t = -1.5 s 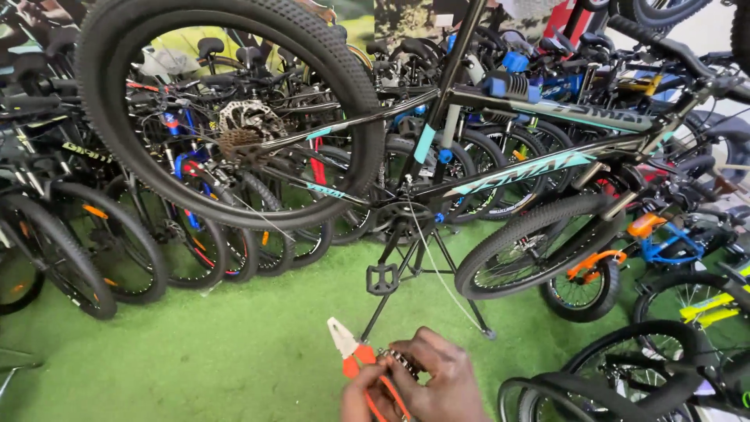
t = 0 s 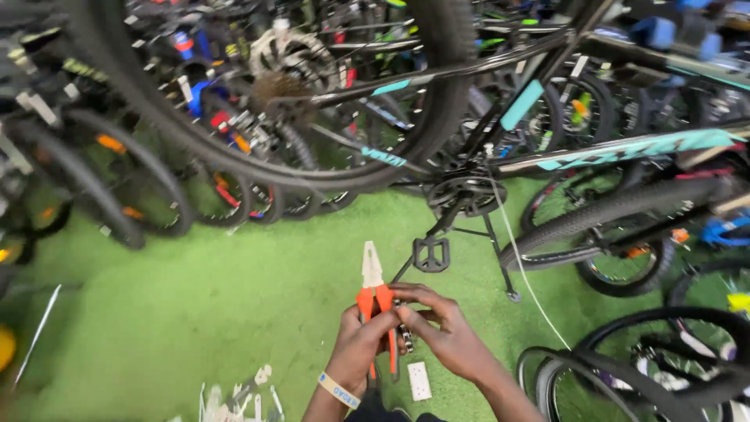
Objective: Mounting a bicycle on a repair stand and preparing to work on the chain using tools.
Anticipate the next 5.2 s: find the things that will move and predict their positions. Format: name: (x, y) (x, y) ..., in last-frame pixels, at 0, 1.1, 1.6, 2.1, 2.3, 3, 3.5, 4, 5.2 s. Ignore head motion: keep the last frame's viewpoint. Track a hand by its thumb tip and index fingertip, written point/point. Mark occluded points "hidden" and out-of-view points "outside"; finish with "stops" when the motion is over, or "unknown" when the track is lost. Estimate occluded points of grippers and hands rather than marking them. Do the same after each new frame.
orange-handled pliers: (374, 299) outside outside outside outside outside outside outside (414, 348)
bicycle chain: (404, 332) outside outside outside outside outside outside (179, 413) (453, 375)
small silver wrench: hidden hidden (282, 395) (282, 395) (282, 395) (282, 389) (288, 393) (291, 368) (477, 364)
left hand: (403, 309)/(402, 313) outside outside outside outside outside outside/(256, 421) (236, 401)/(235, 396) (430, 338)/(429, 331)
right hand: (400, 309)/(385, 299) outside outside outside/(201, 421) (215, 415)/(221, 414) (278, 401)/(287, 394) (279, 399)/(278, 401) (277, 390)/(280, 391) (459, 371)/(460, 367)

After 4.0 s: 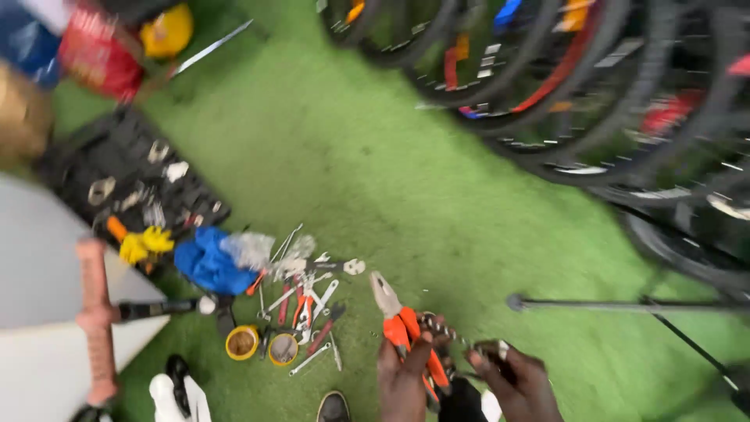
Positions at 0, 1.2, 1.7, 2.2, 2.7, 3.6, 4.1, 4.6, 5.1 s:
orange-handled pliers: (402, 327) hidden hidden outside outside (554, 343) (547, 336) (547, 336) hidden
bicycle chain: (439, 331) hidden hidden outside outside (534, 336) (547, 340) (547, 340) hidden
small silver wrench: (497, 349) outside hidden hidden hidden (539, 391) (531, 384) (617, 378) outside
left hand: (428, 336)/(419, 321) outside outside outside (603, 417)/(593, 397) (501, 339)/(501, 330) (507, 336)/(512, 333) (611, 390)/(604, 395) outside
right hand: (471, 365)/(470, 367) outside outside outside (608, 414)/(611, 406) (527, 349)/(524, 349) (533, 355)/(535, 352) (642, 363)/(623, 345) outside

